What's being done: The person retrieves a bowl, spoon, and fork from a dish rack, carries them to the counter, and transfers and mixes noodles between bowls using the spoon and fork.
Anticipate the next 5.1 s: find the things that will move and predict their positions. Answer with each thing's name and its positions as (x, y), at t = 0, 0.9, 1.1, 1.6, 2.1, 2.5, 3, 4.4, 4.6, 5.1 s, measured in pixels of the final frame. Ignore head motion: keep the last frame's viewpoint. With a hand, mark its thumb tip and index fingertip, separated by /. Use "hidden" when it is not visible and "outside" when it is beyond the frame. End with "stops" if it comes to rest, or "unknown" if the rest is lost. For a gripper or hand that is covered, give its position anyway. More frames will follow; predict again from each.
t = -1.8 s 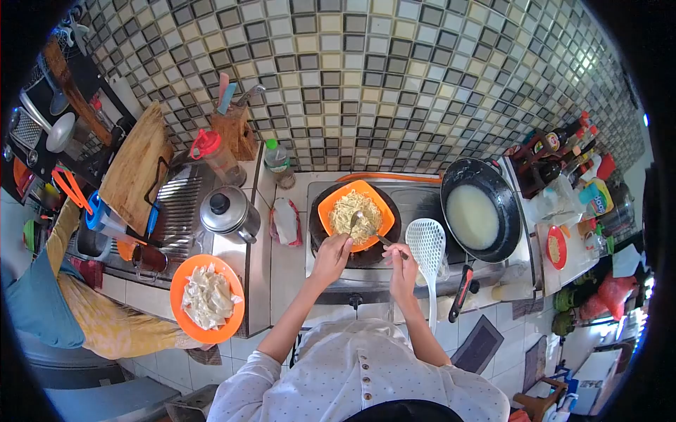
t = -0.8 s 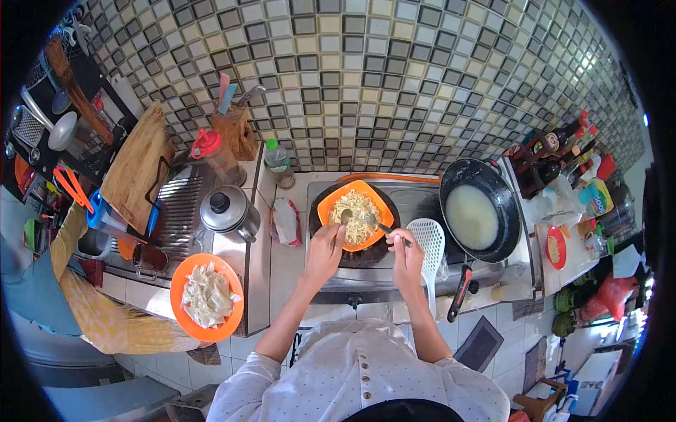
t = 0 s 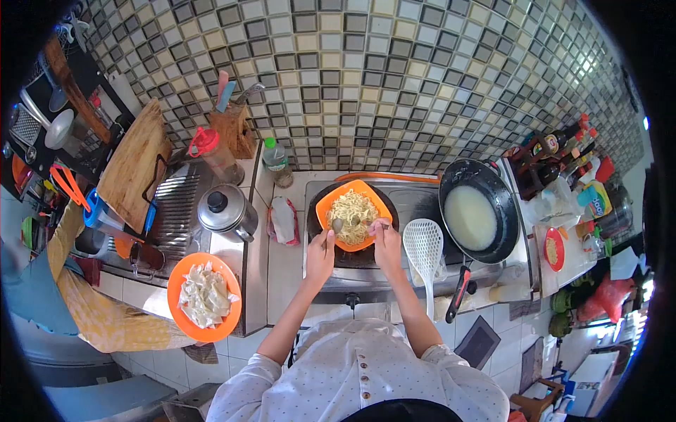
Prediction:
metal spoon: (332, 231) (321, 227) (322, 227) (320, 225) (330, 221) (333, 216) (336, 225) (344, 229) (342, 226) (332, 231)
metal fork: (375, 227) (363, 225) (362, 230) (362, 225) (375, 225) (382, 216) (384, 224) (390, 227) (393, 223) (379, 230)
left hand: (331, 231)/(331, 243) (318, 230)/(318, 242) (319, 230)/(318, 243) (320, 229)/(318, 240) (330, 227)/(327, 237) (335, 224)/(331, 233) (335, 232)/(335, 239) (344, 237)/(340, 242) (340, 236)/(338, 242) (333, 232)/(331, 239)
right hand: (378, 224)/(374, 227) (368, 232)/(368, 227) (365, 235)/(365, 228) (370, 228)/(367, 228) (391, 225)/(381, 228) (403, 221)/(391, 224) (411, 228)/(398, 231) (417, 225)/(406, 232) (422, 222)/(410, 229) (385, 226)/(382, 234)

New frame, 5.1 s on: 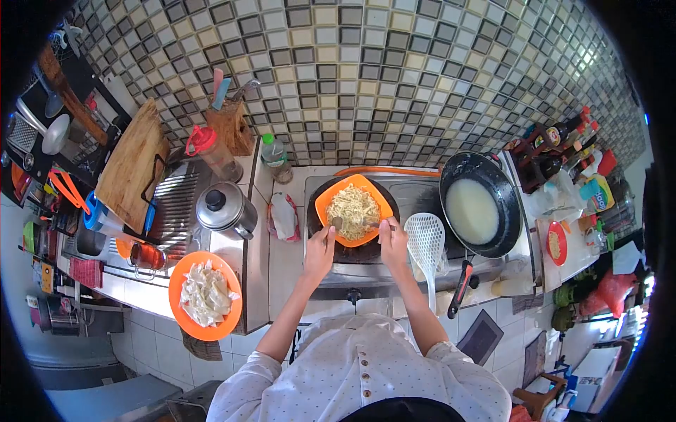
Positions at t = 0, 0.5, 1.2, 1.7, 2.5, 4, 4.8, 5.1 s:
metal fork: (379, 225) (376, 223) (383, 215) (367, 226) (388, 218) (404, 206) (389, 214) (392, 213)
right hand: (385, 221)/(382, 229) (394, 219)/(385, 229) (401, 214)/(392, 223) (371, 225)/(370, 232) (413, 217)/(401, 226) (439, 209)/(429, 211) (418, 211)/(407, 220) (424, 212)/(412, 222)

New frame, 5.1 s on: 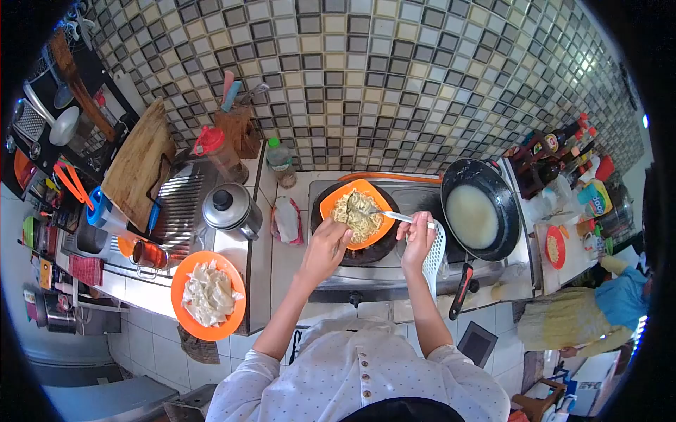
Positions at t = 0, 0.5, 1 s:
metal spoon: (348, 219) (363, 227) (471, 278)
metal fork: (396, 215) (413, 231) (503, 274)
cooked yellow noodles: (358, 215) (368, 215) (436, 250)
left hand: (349, 232)/(346, 234) (359, 241)/(355, 246) (471, 291)/(461, 295)
right hand: (427, 214)/(416, 223) (450, 235)/(436, 242) (530, 283)/(518, 288)

